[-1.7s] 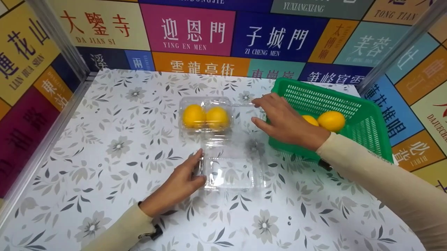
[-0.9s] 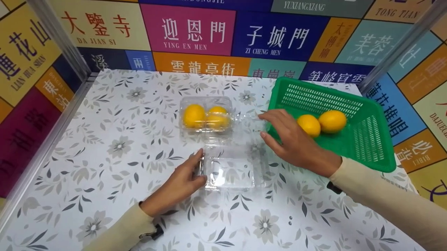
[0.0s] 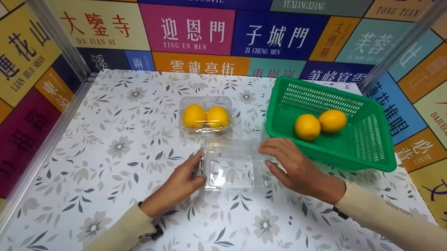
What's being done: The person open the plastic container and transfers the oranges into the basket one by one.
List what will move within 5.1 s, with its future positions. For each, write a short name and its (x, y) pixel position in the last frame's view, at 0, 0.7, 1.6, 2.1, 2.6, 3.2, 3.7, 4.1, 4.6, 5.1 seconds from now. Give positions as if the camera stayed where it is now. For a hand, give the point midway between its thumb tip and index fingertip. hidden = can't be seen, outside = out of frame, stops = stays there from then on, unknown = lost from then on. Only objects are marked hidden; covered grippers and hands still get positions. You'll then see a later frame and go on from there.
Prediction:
empty clear plastic clamshell container: (233, 165) (229, 166) (220, 165) (194, 161) (167, 155) (131, 147) (123, 135) (132, 121) stops
left hand: (208, 158) (206, 158) (194, 158) (169, 157) (140, 157) (108, 162) (117, 162) (129, 160) (147, 157) (167, 152)
right hand: (266, 153) (262, 177) (253, 179) (228, 171) (200, 163) (167, 156) (157, 146) (169, 142) (184, 140) (195, 137)

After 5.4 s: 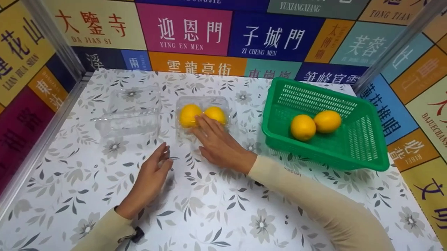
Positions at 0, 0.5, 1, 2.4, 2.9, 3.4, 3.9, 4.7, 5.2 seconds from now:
clear plastic clamshell container with oranges: (203, 115) (203, 115) (203, 116) (206, 118) (210, 123) (213, 128) (217, 135) (222, 142) (224, 145)
orange: (215, 116) (215, 116) (215, 116) (218, 120) (222, 125) (226, 131) (230, 137) (236, 146) (237, 147)
left hand: (173, 147) (181, 134) (188, 126) (190, 129) (194, 135) (196, 141) (199, 149) (205, 156) (206, 159)
right hand: (200, 135) (216, 126) (224, 118) (228, 121) (234, 126) (239, 133) (241, 137) (246, 149) (246, 151)

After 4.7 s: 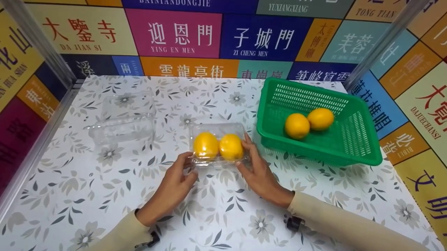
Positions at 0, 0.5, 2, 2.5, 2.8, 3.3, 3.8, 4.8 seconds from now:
clear plastic clamshell container with oranges: (218, 144) (220, 147) (224, 154) (225, 156) (224, 156) (225, 156) (224, 153) (221, 151)
orange: (231, 147) (232, 149) (237, 158) (237, 160) (237, 160) (238, 159) (236, 157) (234, 155)
left hand: (201, 159) (202, 161) (206, 170) (205, 172) (204, 169) (207, 159) (210, 154) (207, 153)
right hand: (242, 150) (242, 152) (246, 163) (246, 165) (247, 163) (251, 157) (248, 155) (248, 153)

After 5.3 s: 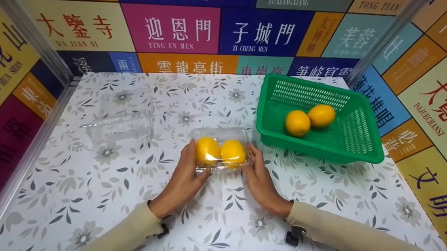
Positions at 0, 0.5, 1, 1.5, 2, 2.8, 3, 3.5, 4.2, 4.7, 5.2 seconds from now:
left hand: (206, 151) (205, 151) (205, 150) (203, 149) (199, 149) (199, 147) (199, 146) (199, 146) (196, 146) (196, 143) (195, 142)

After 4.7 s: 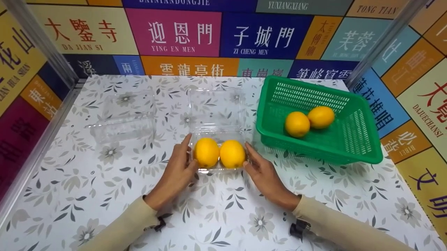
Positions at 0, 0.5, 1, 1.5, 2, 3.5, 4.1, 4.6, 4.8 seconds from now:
orange: (232, 154) (232, 154) (232, 154) (232, 154) (232, 154) (230, 154) (231, 153) (232, 147) (234, 144)
right hand: (249, 148) (249, 149) (250, 146) (242, 151) (233, 155) (233, 151) (233, 150) (235, 144) (237, 140)

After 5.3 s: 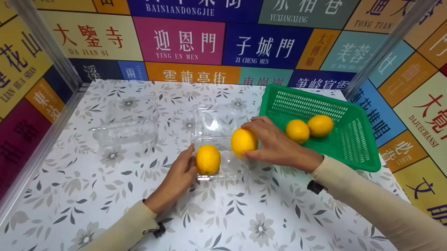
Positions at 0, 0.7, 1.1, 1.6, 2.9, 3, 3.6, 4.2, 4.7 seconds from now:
orange: (244, 142) (254, 133) (261, 127) (270, 121) (275, 129) (274, 130) (274, 131) hidden hidden
right hand: (246, 139) (256, 129) (262, 124) (273, 116) (277, 126) (277, 126) (274, 126) (264, 116) (251, 123)

